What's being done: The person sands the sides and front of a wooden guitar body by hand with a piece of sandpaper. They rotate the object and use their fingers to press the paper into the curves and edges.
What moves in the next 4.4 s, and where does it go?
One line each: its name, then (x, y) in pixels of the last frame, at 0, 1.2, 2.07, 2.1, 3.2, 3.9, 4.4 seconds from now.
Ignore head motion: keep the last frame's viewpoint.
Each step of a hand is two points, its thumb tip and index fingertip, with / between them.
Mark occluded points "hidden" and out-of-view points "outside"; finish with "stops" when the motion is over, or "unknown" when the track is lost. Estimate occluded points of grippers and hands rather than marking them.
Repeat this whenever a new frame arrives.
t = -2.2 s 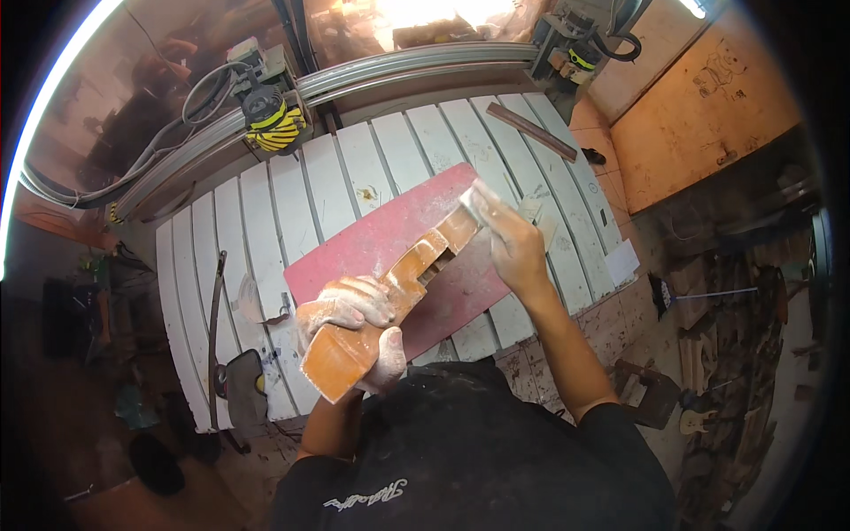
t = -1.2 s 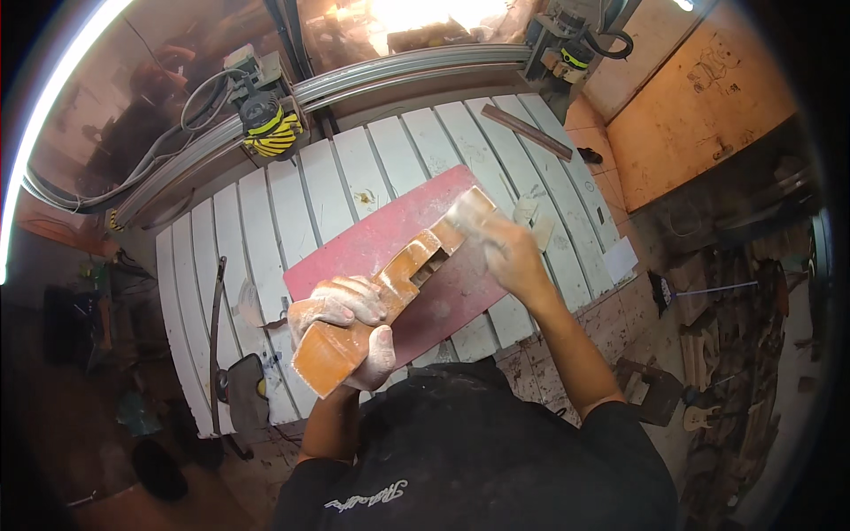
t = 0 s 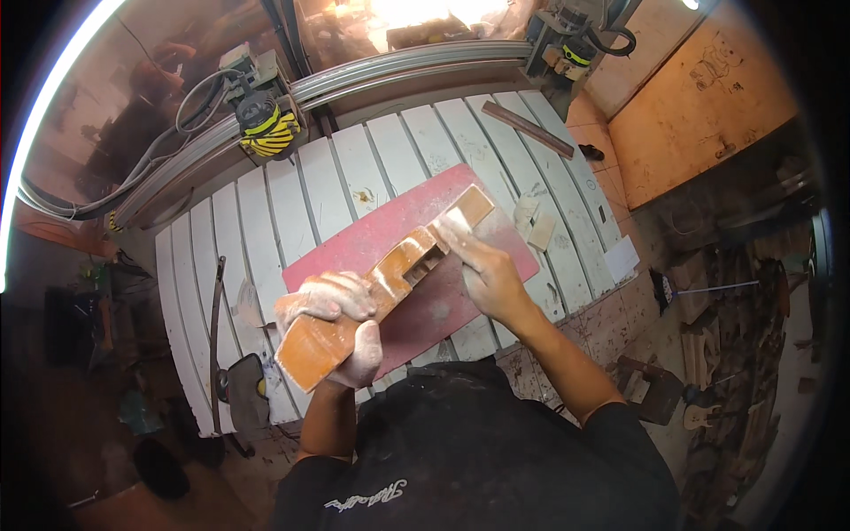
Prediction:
wooden guitar body: (385, 285) (387, 285) (382, 282) (381, 284) (375, 256) (378, 267) (368, 264)
folded piece of sandpaper: (452, 226) (459, 220) (467, 195) (470, 194) (435, 206) (458, 188) (474, 238)
left hand: (372, 325)/(323, 313) (369, 321)/(322, 309) (362, 322)/(315, 311) (361, 320)/(315, 309) (308, 269)/(267, 253) (342, 292)/(299, 276) (320, 283)/(281, 267)
right hand: (481, 254)/(447, 226) (480, 247)/(449, 217) (472, 251)/(440, 221) (476, 243)/(449, 210) (447, 232)/(430, 203) (461, 238)/(429, 206) (500, 244)/(472, 196)

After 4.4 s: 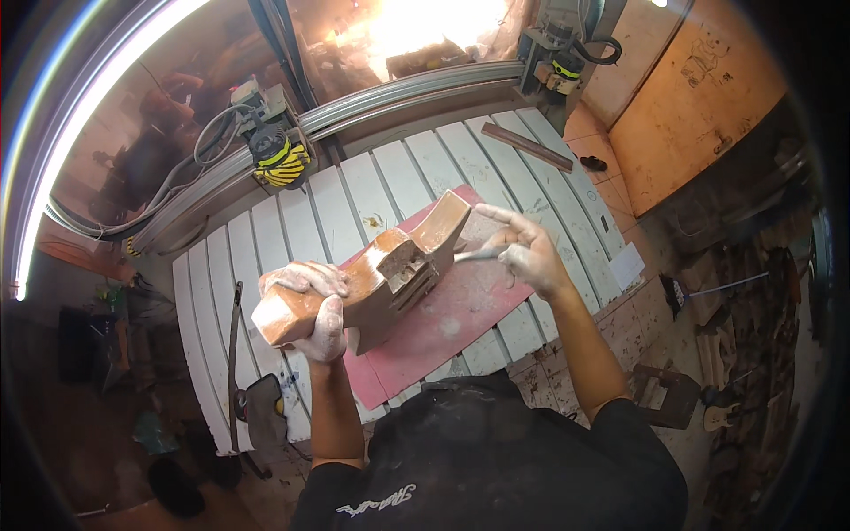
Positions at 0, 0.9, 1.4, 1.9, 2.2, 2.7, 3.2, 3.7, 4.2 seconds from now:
wooden guitar body: (376, 281) (382, 288) (412, 309) (431, 326) (431, 328) (428, 328) (422, 328) (417, 313) (415, 306)
folded piece of sandpaper: (475, 255) (447, 298) (529, 248) (496, 276) (514, 261) (505, 261) (497, 266) (476, 263) (502, 230)
left hand: (333, 300)/(298, 286) (351, 317)/(310, 304) (422, 367)/(376, 347) (498, 430)/(481, 401) (501, 429)/(483, 401) (499, 428)/(480, 397) (489, 427)/(470, 397) (447, 392)/(417, 362) (432, 389)/(400, 355)
right hand: (500, 259)/(471, 216) (464, 285)/(434, 227) (539, 269)/(504, 226) (526, 283)/(498, 264) (533, 285)/(501, 263) (521, 286)/(493, 270) (524, 289)/(487, 277) (504, 280)/(478, 255) (521, 259)/(496, 224)

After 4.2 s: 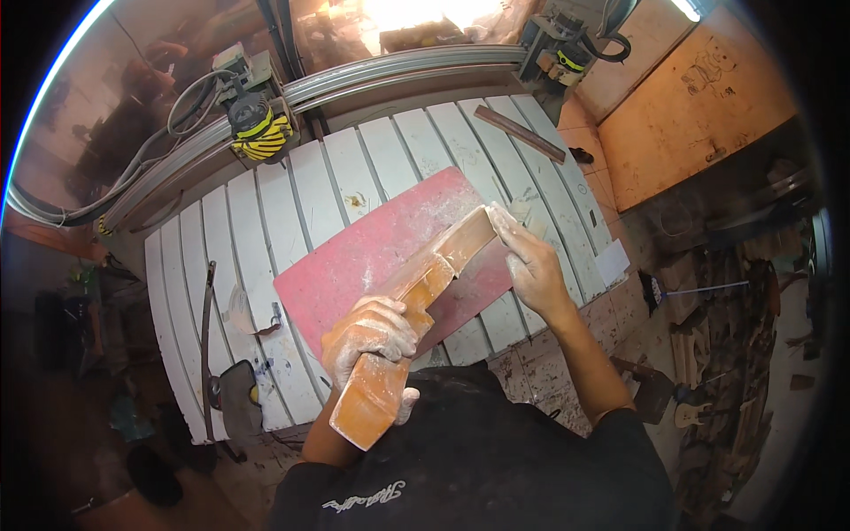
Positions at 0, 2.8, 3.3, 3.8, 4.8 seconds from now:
folded piece of sandpaper: (497, 219) (462, 208) stops
right hand: (514, 251)/(492, 213) (484, 249)/(445, 225) (472, 254)/(438, 231) stops

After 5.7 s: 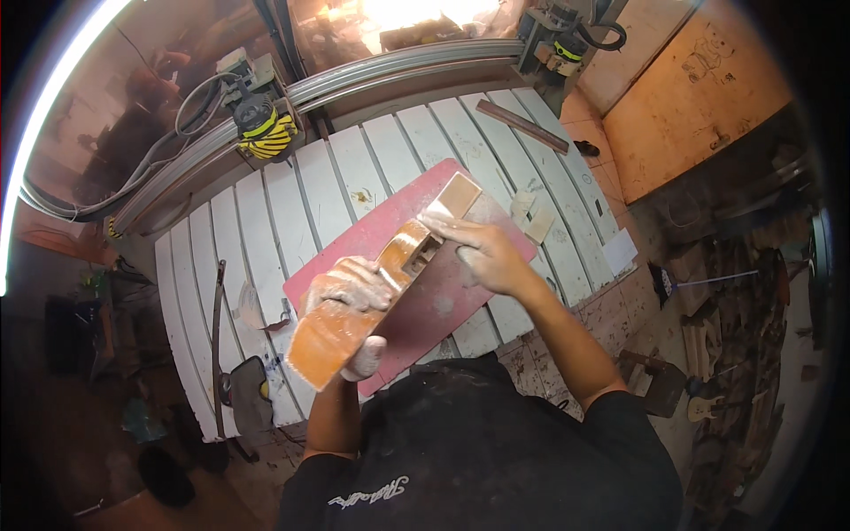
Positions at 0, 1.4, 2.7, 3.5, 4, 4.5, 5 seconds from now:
wooden guitar body: (392, 279) (368, 300) (311, 287) (285, 298) (280, 293) (291, 286) (313, 279)
folded piece of sandpaper: (436, 219) (440, 318) hidden hidden hidden (374, 274) (432, 214)
left hand: (388, 347)/(364, 302) (335, 409)/(308, 363) (294, 291)/(230, 301) (446, 363)/(358, 288) (376, 283)/(359, 251) (417, 295)/(376, 257) (449, 295)/(353, 236)
right hand: (472, 240)/(432, 212) (453, 306)/(404, 256) (403, 320)/(409, 282) (385, 326)/(394, 288) (387, 328)/(382, 282) (434, 291)/(389, 265) (472, 239)/(433, 221)

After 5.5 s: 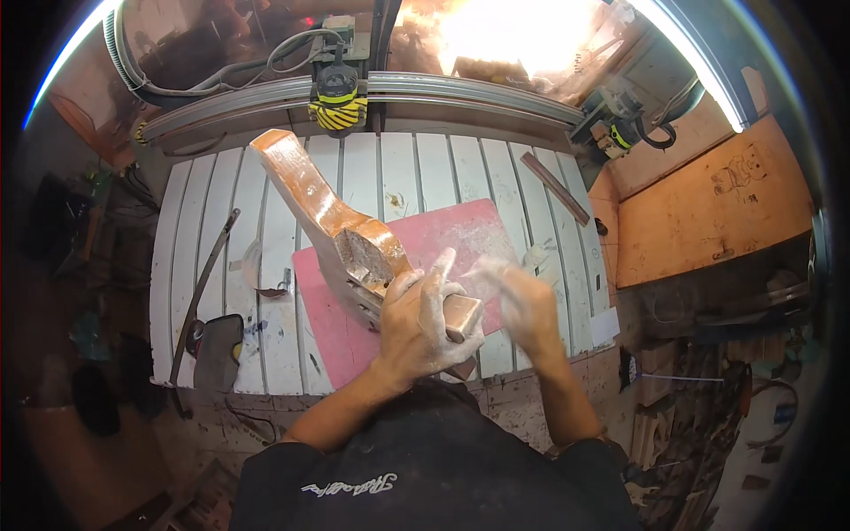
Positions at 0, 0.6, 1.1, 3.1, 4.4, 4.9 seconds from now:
wooden guitar body: (365, 263) (353, 256) (401, 247) (410, 266) (404, 275) (405, 271)
folded piece of sandpaper: (478, 271) (492, 285) (484, 278) (473, 265) (473, 276) (479, 277)
left hand: (473, 324)/(446, 253) (459, 315)/(446, 295) (426, 321)/(418, 294) (463, 277)/(456, 238) (465, 279)/(460, 248) (464, 275)/(460, 243)
right hand: (504, 286)/(483, 268) (506, 301)/(492, 280) (497, 293)/(488, 271) (465, 263)/(477, 265) (471, 269)/(477, 282) (474, 266)/(478, 280)

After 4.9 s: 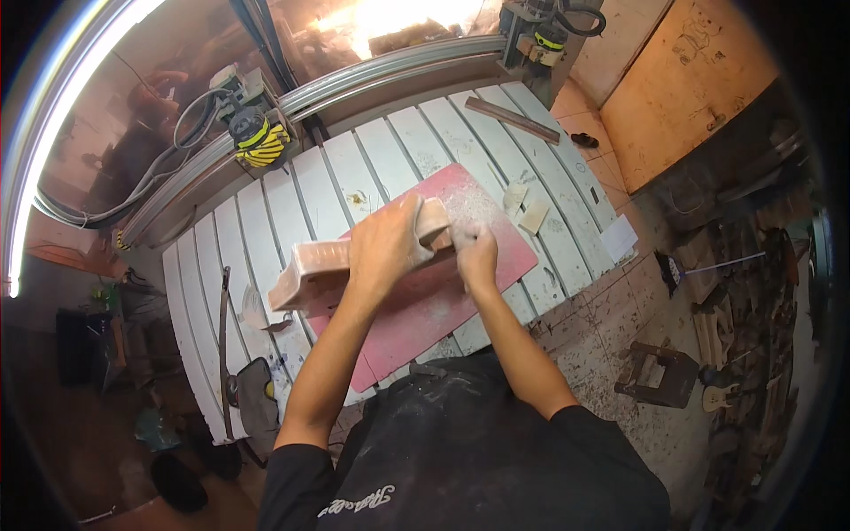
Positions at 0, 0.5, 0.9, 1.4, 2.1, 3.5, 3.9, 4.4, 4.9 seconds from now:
wooden guitar body: (361, 263) (363, 263) (362, 258) (362, 257) (382, 259) stops
folded piece of sandpaper: (460, 236) (456, 237) (449, 235) (448, 236) (435, 198) (365, 189) (365, 187) (375, 177) (364, 187)
pale rectangular sanding pad: (534, 216) (534, 216) (534, 216) (534, 216) (534, 216) (408, 161) (396, 159) (396, 154) (389, 162)
left hand: (429, 243)/(411, 214) (434, 244)/(411, 217) (431, 241)/(410, 215) (432, 240)/(409, 210) (429, 198)/(409, 174) (357, 188)/(352, 191) (358, 186)/(352, 190) (361, 178)/(357, 173) (348, 182)/(354, 152)
right hand: (450, 228)/(460, 240) (449, 225)/(462, 234) (438, 234)/(453, 236) (432, 231)/(450, 236) (449, 194)/(447, 195) (419, 189)/(416, 132) (402, 188)/(404, 131) (401, 188)/(401, 137) (398, 186)/(393, 135)

